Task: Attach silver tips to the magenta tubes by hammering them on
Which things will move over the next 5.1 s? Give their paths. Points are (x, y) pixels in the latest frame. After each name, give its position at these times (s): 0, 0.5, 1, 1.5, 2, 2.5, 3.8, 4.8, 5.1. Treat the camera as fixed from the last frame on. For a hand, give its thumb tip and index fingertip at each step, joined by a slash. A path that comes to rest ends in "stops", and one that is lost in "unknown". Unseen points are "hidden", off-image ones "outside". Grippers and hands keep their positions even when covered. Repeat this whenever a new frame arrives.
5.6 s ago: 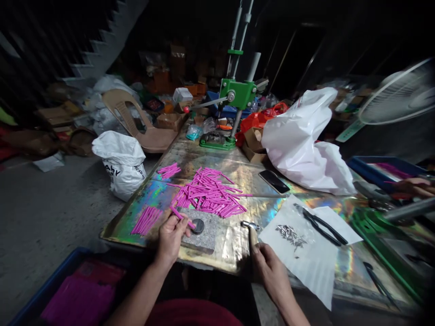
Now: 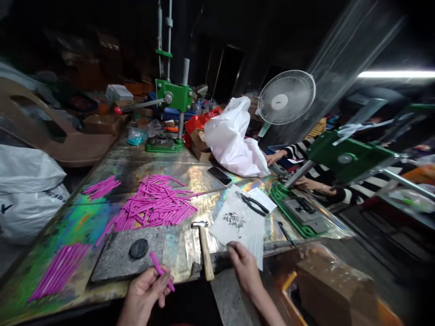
magenta tube: (162, 272) (169, 276) (169, 279) (171, 274) (171, 262) (168, 265) (168, 265) (168, 264) (151, 264)
small silver tip: hidden hidden hidden (235, 231) (193, 273) (184, 282) (182, 283) (182, 281) (169, 279)
left hand: (172, 273)/(173, 275) (179, 277)/(177, 280) (178, 278)/(177, 282) (180, 273)/(180, 279) (178, 261)/(180, 263) (175, 265)/(177, 267) (174, 263)/(176, 266) (174, 262)/(177, 267) (157, 261)/(159, 264)
right hand: (228, 248)/(223, 250) (240, 234)/(238, 237) (240, 232)/(236, 233) (236, 235)/(236, 235) (195, 273)/(199, 272) (187, 281)/(192, 280) (187, 280)/(190, 276) (185, 274)/(190, 263) (187, 271)/(188, 268)

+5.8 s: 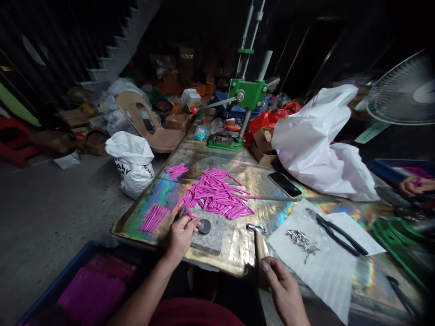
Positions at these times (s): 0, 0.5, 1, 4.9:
wooden-handled hammer: (260, 250) (260, 246) (271, 245) (264, 249)
magenta tube: (192, 217) (191, 217) (201, 222) hidden
left hand: (197, 219)/(199, 221) (196, 220)/(198, 221) (201, 221)/(204, 227) (233, 278)/(236, 289)
right hand: (263, 263)/(263, 270) (257, 257)/(260, 251) (267, 255)/(264, 252) (248, 268)/(242, 267)

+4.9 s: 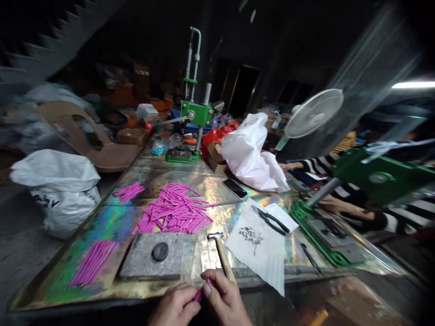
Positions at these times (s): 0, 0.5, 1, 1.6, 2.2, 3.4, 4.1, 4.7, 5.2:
magenta tube: (200, 293) (198, 294) (196, 295) (200, 279) (190, 276) (184, 271) (144, 253) (143, 248) (151, 246)
small silver tip: hidden hidden (258, 244) (208, 279) (202, 288) (199, 289) (160, 263) hidden hidden
right hand: (206, 285)/(201, 286) (260, 250)/(257, 252) (255, 247)/(256, 251) (210, 273)/(213, 285) (202, 278)/(207, 294) (200, 281)/(203, 298) (222, 266)/(224, 276) (225, 267)/(227, 259) (226, 263)/(225, 264)

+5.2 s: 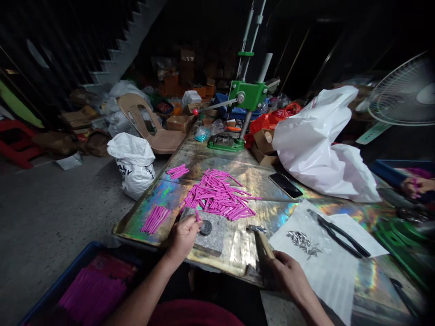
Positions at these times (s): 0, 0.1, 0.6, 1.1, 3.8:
wooden-handled hammer: (265, 247) (267, 244) (236, 227) (243, 217) (264, 249)
magenta tube: (197, 218) (201, 221) (203, 222) (205, 222) (204, 233)
left hand: (200, 222)/(203, 225) (202, 223)/(205, 226) (203, 223)/(208, 231) (203, 223)/(209, 232) (198, 243)/(204, 240)
right hand: (268, 256)/(266, 257) (267, 252)/(267, 255) (247, 251)/(238, 224) (257, 250)/(244, 216) (248, 256)/(244, 249)

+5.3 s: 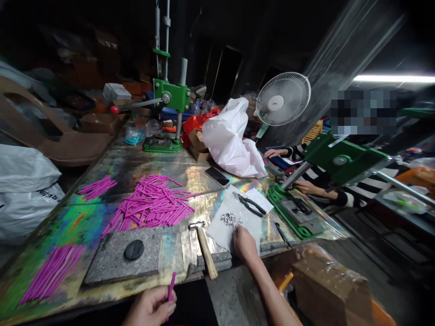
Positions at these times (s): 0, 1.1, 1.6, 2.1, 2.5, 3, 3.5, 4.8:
magenta tube: (171, 292) (170, 293) (168, 288) (160, 269) (152, 270) (153, 272) (153, 273) (112, 262)
small silver tip: hidden hidden (236, 229) (191, 271) (171, 287) (169, 290) (171, 291) (134, 270)
left hand: (180, 301)/(173, 309) (180, 304)/(173, 311) (178, 294)/(174, 302) (170, 270)/(171, 270) (160, 270)/(163, 270) (161, 273)/(164, 274) (161, 273)/(164, 275) (124, 261)/(126, 261)
right hand: (237, 230)/(236, 232) (235, 229)/(236, 232) (235, 229)/(235, 233) (193, 268)/(194, 265) (174, 285)/(179, 284) (171, 287)/(178, 281) (172, 286)/(179, 281) (183, 277)/(185, 271)

